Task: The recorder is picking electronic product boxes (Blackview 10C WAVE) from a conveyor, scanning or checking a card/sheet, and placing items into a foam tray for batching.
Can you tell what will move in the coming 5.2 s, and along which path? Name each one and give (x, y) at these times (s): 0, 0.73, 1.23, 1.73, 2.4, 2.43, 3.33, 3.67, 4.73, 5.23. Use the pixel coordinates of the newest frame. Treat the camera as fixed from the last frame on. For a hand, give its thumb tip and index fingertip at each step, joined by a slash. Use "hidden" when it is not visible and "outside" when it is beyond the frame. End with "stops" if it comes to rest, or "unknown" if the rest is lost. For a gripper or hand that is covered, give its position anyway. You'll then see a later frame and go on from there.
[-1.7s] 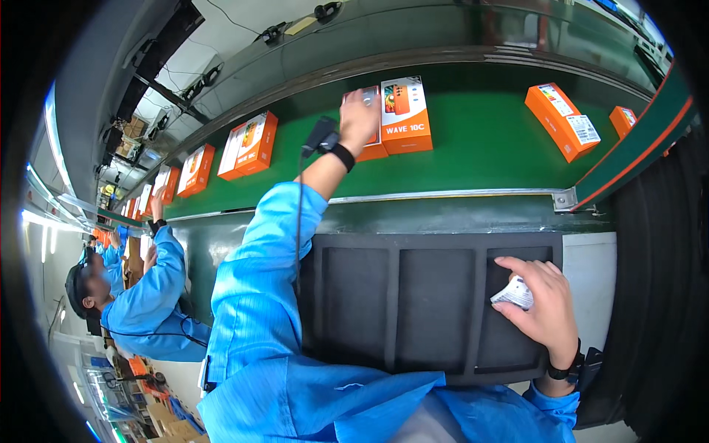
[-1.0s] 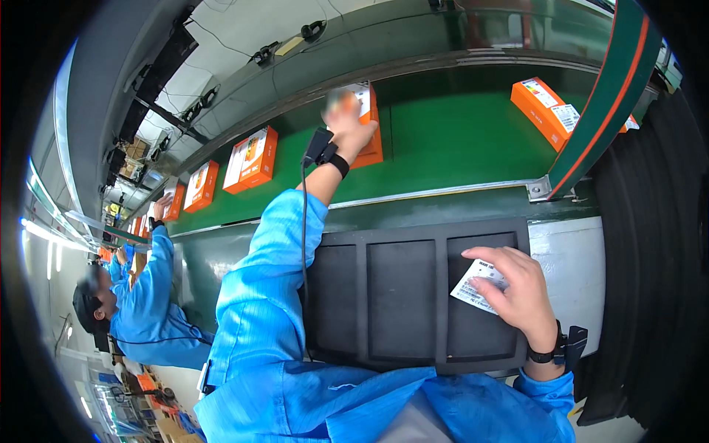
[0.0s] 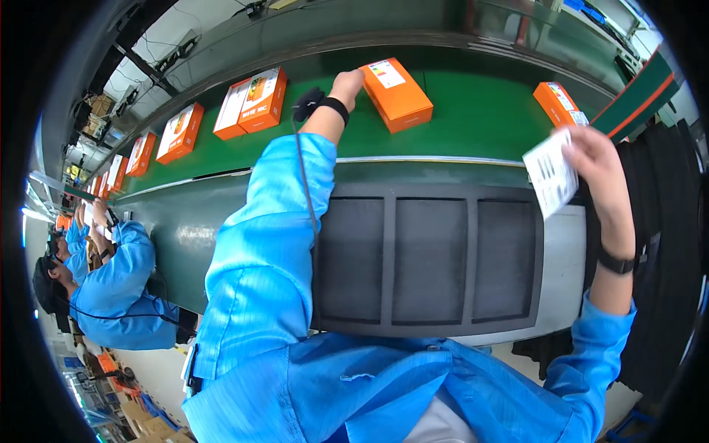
orange phone box (lid): (397, 94) (394, 96) (518, 108) stops
black foam tray: (415, 260) (415, 260) (498, 334) (528, 425) (589, 379) (589, 379) hidden hidden hidden hidden
phone in 10C WAVE sleeve: hidden hidden hidden (253, 234) (253, 234) (253, 234) (253, 234) (264, 237) (300, 88) (304, 89)
white barcode label: (551, 173) (411, 88) stops
left hand: (373, 71)/(372, 74) (363, 68)/(366, 65) outside (562, 238)/(587, 246) (361, 100)/(378, 92) (360, 97)/(379, 89) (276, 228)/(282, 206) (272, 271)/(239, 256) (310, 87)/(289, 87) (318, 86)/(299, 87)
right hand: (562, 149)/(549, 134) (475, 190)/(503, 151) outside outside (559, 406)/(551, 403) (559, 408)/(554, 404) (572, 419)/(575, 418) (478, 403)/(475, 409) (261, 268)/(259, 255) (311, 317)/(304, 305)

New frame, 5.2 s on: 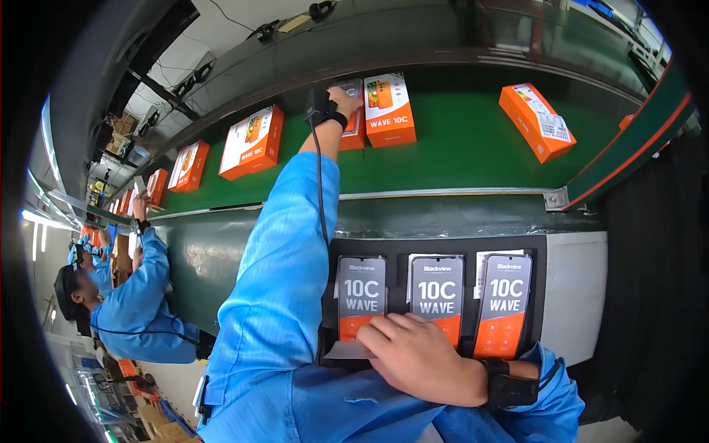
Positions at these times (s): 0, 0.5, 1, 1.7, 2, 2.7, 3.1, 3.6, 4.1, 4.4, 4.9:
orange phone box (lid): (389, 109) (389, 109) (389, 109) (398, 67) (394, 92) (423, 129) stops
orange box base: (351, 124) (351, 124) (365, 117) (387, 123) (387, 123) hidden hidden hidden hidden hidden hidden
phone in 10C WAVE sleeve: (350, 105) (356, 102) (368, 106) hidden hidden hidden hidden hidden hidden hidden hidden
phone in 10C WAVE sleeve: (361, 297) (361, 297) (361, 297) (361, 297) (361, 297) (361, 297) (361, 297) (330, 308) (275, 124) (308, 116) (313, 121)
white barcode label: (347, 350) (343, 365) (345, 374) (357, 348) (351, 351) (521, 160) (422, 137) stops
white barcode label: hidden hidden hidden hidden hidden hidden hidden (354, 290) (333, 291) stops
left hand: (366, 102)/(345, 103) (391, 91)/(357, 87) (394, 162)/(384, 125) (413, 79)/(386, 61) (398, 85)/(378, 72) (371, 107)/(376, 106) (306, 282)/(310, 251) (344, 321)/(300, 273) (287, 125)/(262, 122) (315, 114)/(298, 114) (325, 117)/(297, 121)
right hand: (379, 351)/(372, 340) (387, 360)/(384, 353) (391, 365)/(394, 357) (406, 347)/(406, 340) (406, 347)/(407, 340) (530, 149)/(526, 137) (460, 93)/(463, 72) (352, 223)/(348, 208) (351, 291)/(357, 259) (350, 288)/(349, 268) (351, 293)/(347, 270)

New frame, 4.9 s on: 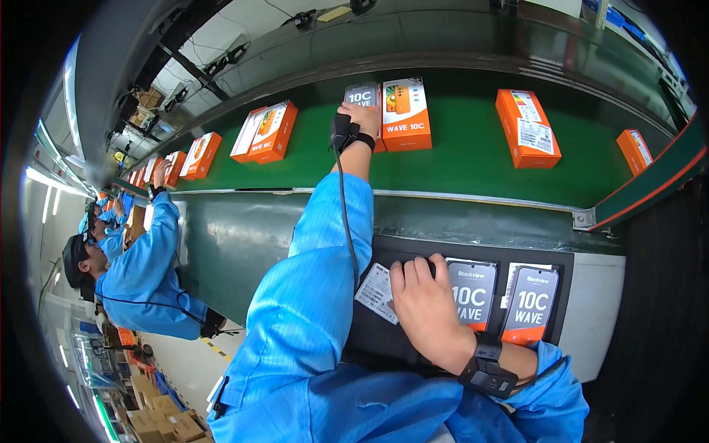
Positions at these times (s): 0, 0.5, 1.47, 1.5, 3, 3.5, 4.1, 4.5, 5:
orange phone box (lid): (405, 113) (405, 113) (393, 105) (397, 105) (386, 142) stops
phone in 10C WAVE sleeve: (469, 301) (469, 301) (469, 301) (469, 301) (469, 301) (428, 313) (278, 119) (274, 120) (293, 121)
white barcode label: (378, 292) (371, 290) (361, 288) (361, 287) (423, 138) (392, 156) stops
white barcode label: hidden hidden hidden hidden (396, 286) (395, 290) (393, 294) (377, 295) (373, 295)
left hand: (375, 106)/(345, 106) (387, 115)/(353, 116) (411, 120)/(391, 94) (413, 122)/(392, 95) (377, 310)/(394, 284) (402, 302)/(418, 306) (263, 105)/(269, 106) (268, 110)/(267, 116) (300, 104)/(289, 104)
right hand: (403, 294)/(401, 270) (395, 289)/(393, 264) (378, 290)/(381, 269) (378, 289)/(381, 267) (436, 111)/(440, 90) (490, 239)/(486, 234) (412, 309)/(421, 275) (399, 299)/(402, 279) (392, 299)/(393, 280)

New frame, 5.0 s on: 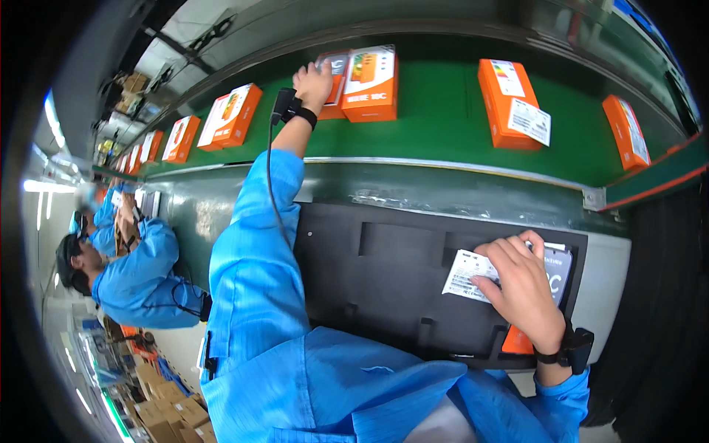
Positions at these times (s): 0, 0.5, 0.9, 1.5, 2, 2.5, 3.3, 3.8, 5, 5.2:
orange phone box (lid): (371, 83) (407, 84) (324, 70) (358, 63) (366, 62) (393, 65) (388, 76) (348, 76) stops
orange box base: (330, 94) (330, 94) (330, 94) (366, 105) hidden hidden hidden hidden hidden hidden
phone in 10C WAVE sleeve: (547, 290) (547, 290) (547, 290) (547, 290) (547, 290) (547, 290) (547, 290) (547, 290) (224, 99) (237, 101)
white barcode label: (471, 276) (472, 278) (462, 277) (460, 279) (454, 278) (464, 277) (402, 85) hidden (369, 88) (369, 88)
white barcode label: (558, 269) (558, 269) (558, 269) (558, 269) (558, 269) (558, 269) (558, 269) (558, 269) (450, 288) (434, 310)
left hand: (333, 61)/(315, 62) (417, 100)/(414, 65) (333, 78)/(325, 53) (388, 74)/(378, 48) (398, 68)/(386, 45) (414, 83)/(404, 55) (372, 71)/(377, 64) (388, 92)/(416, 88) (205, 95)/(215, 90) (220, 93)/(226, 91)
right hand: (477, 277)/(482, 257) (481, 280)/(484, 257) (481, 274)/(482, 257) (484, 273)/(485, 259) (482, 272)/(483, 259) (479, 277)/(478, 261) (435, 80)/(434, 64) (541, 182)/(550, 146) (469, 303)/(477, 269) (449, 312)/(473, 302)

